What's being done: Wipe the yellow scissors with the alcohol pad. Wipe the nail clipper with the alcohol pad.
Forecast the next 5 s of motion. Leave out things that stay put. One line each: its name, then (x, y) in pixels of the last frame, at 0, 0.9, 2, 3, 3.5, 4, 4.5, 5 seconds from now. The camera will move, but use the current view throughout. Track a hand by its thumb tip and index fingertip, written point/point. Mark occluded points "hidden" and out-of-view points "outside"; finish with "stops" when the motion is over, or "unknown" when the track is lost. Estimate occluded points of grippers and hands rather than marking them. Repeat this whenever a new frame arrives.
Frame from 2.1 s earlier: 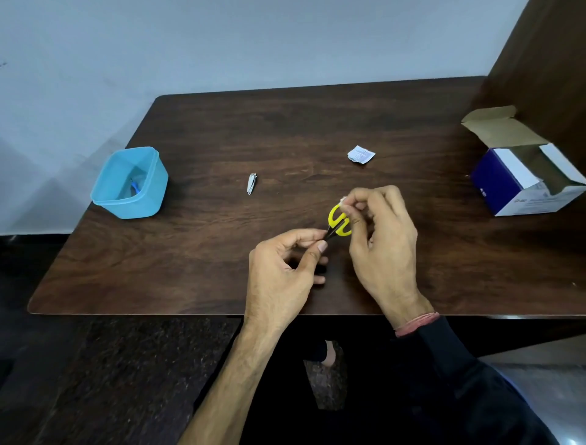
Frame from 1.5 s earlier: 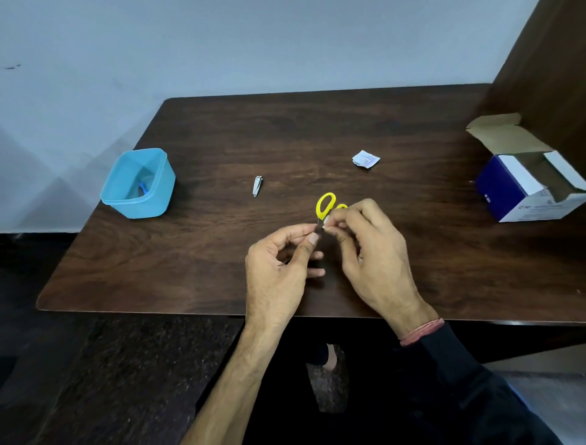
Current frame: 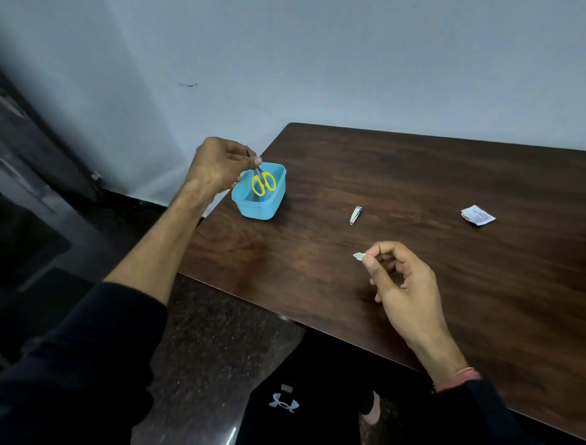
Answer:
silver nail clipper: (355, 215) (355, 215) (374, 227) (400, 259) (405, 260) (397, 262) (393, 265) (393, 265)
small white alcohol pad: (360, 256) (372, 250) (395, 246) (399, 266) stops
left hand: (260, 161)/(252, 160) (263, 189)/(267, 184) (374, 229)/(369, 228) (387, 266)/(394, 260) (390, 272)/(398, 262) (386, 272)/(395, 263) (382, 270)/(393, 262) (388, 271)/(380, 239)
right hand: (367, 259)/(367, 258) (380, 253)/(379, 253) (401, 249)/(406, 245) (405, 270)/(410, 266) (407, 270)/(410, 265) (404, 268)/(409, 266) (401, 273)/(402, 265) (412, 272)/(408, 262)

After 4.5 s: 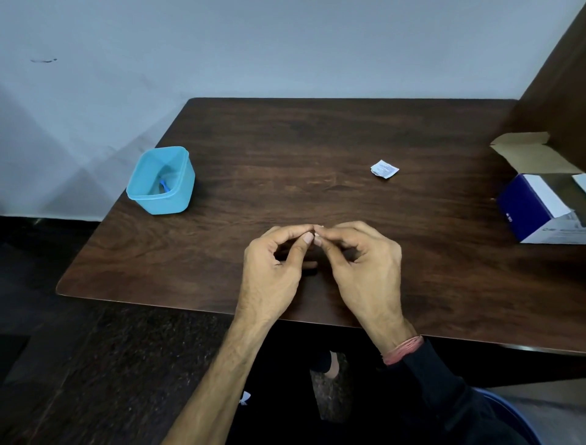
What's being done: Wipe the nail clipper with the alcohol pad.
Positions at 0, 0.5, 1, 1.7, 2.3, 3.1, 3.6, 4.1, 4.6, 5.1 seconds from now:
silver nail clipper: (314, 232) (313, 231) (310, 235) (315, 229) (313, 232) (317, 232) (320, 237) (319, 238) (318, 244) (319, 244)
small white alcohol pad: (321, 229) (320, 230) (326, 230) (333, 231) (328, 233) (329, 232) (326, 231) (322, 233) (322, 233) (328, 230)
left hand: (304, 239)/(313, 229) (310, 239)/(296, 209) (305, 241)/(292, 213) (296, 230)/(285, 219) (293, 232)/(295, 223) (313, 237)/(320, 233) (313, 244)/(326, 233) (315, 249)/(319, 221) (314, 255)/(330, 228) (311, 256)/(330, 234)
right hand: (322, 238)/(321, 230) (332, 234)/(326, 226) (322, 240)/(316, 232) (342, 227)/(332, 227) (337, 232)/(329, 222) (328, 235)/(332, 228) (335, 234)/(335, 229) (332, 239)/(328, 233) (331, 234)/(332, 231) (335, 235)/(336, 233)

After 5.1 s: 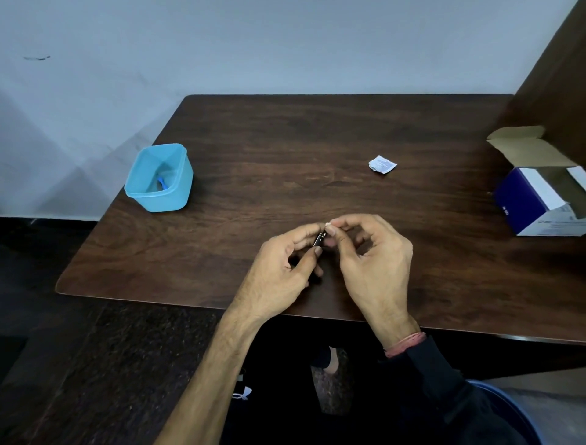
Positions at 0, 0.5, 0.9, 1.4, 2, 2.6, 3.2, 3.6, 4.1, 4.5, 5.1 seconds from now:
small white alcohol pad: (328, 225) (324, 228) (342, 220) (333, 236) (333, 238) (330, 238) (325, 242) (332, 236) (334, 236) (329, 240) (331, 235)
left hand: (312, 251)/(330, 229) (312, 252)/(328, 231) (316, 242)/(328, 228) (325, 246)/(326, 223) (325, 243)/(328, 232) (322, 248)/(326, 238) (319, 249)/(331, 240) (321, 250)/(333, 240) (321, 252)/(332, 241) (318, 250)/(330, 239) (318, 244)/(329, 238)
right hand: (335, 230)/(336, 227) (333, 232)/(334, 229) (348, 222)/(347, 221) (337, 238)/(333, 240) (339, 240)/(339, 238) (345, 236)/(341, 233) (338, 239)/(336, 237) (345, 236)/(341, 236) (344, 237)/(341, 236) (340, 240)/(337, 238) (343, 236)/(340, 233)

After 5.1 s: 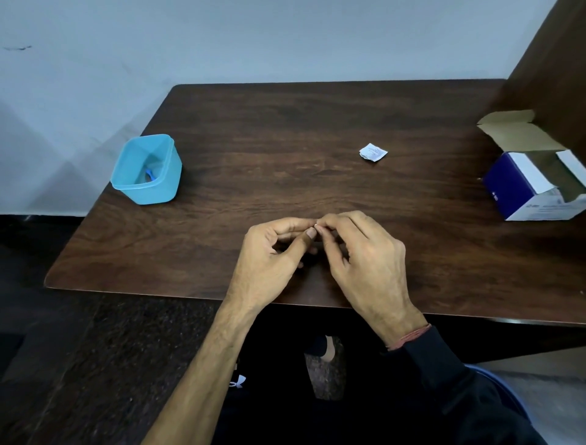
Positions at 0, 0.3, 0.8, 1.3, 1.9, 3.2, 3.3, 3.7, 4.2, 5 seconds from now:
small white alcohol pad: (319, 223) (320, 221) (317, 226) (320, 221) (317, 226) (334, 221) (334, 220) (331, 221) (342, 216) (333, 221)
left hand: (307, 232)/(318, 226) (303, 230)/(315, 221) (307, 231)/(304, 212) (312, 235)/(304, 204) (315, 237)/(303, 208) (308, 234)/(311, 219) (307, 234)/(312, 220) (307, 234)/(312, 224) (305, 233)/(314, 222) (307, 236)/(318, 227)
right hand: (331, 224)/(328, 221) (333, 223)/(331, 218) (330, 223)/(326, 220) (332, 222)/(331, 219) (331, 226)/(330, 223) (338, 221)/(338, 220) (339, 221)/(338, 220) (336, 223)/(335, 222) (346, 216)/(346, 215) (337, 223)/(338, 221)

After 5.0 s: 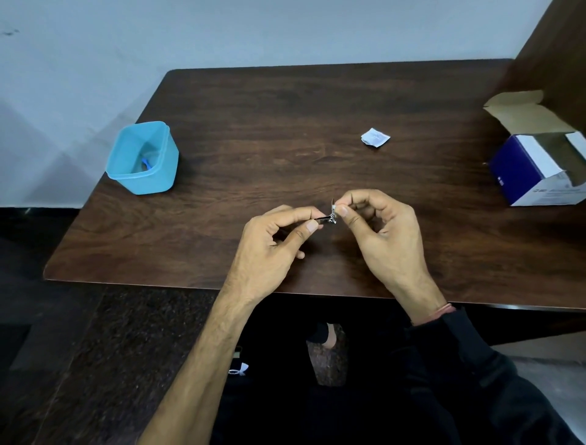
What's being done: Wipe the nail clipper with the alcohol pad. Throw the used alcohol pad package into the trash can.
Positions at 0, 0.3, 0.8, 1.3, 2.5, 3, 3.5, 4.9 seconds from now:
silver nail clipper: (325, 218) (333, 222) (334, 221) (323, 210) hidden (154, 160) (144, 163) hidden
small white alcohol pad: (334, 209) (329, 213) (331, 213) (332, 216) (237, 190) (236, 209) (292, 190) (363, 205)
left hand: (308, 225)/(319, 216) (315, 230)/(323, 221) (317, 227)/(321, 220) (308, 221)/(305, 213) (127, 145)/(121, 140) (141, 158)/(119, 144) (280, 199)/(286, 192) (348, 206)/(353, 205)
right hand: (338, 211)/(339, 209) (337, 214)/(335, 213) (339, 216)/(337, 214) (340, 210)/(340, 208) (238, 198)/(235, 182) (235, 215)/(238, 208) (289, 201)/(293, 191) (364, 210)/(367, 208)

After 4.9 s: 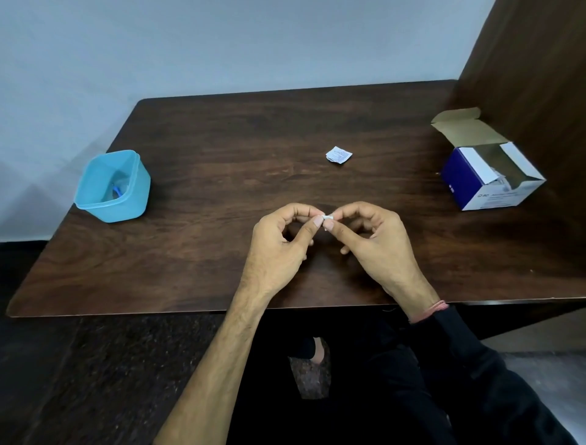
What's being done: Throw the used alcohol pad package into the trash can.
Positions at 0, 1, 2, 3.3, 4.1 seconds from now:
small white alcohol pad: (328, 218) (333, 184) (338, 154) hidden hidden
torn white alcohol pad package: (339, 155) (339, 155) (338, 159) (326, 170) (329, 174)
left hand: (314, 220)/(318, 219) (327, 191)/(319, 178) (341, 157)/(330, 148) (321, 177)/(330, 171) (327, 176)/(327, 171)
right hand: (328, 223)/(331, 221) (338, 184)/(338, 184) (337, 156)/(342, 153) (331, 180)/(333, 166) (332, 177)/(335, 169)

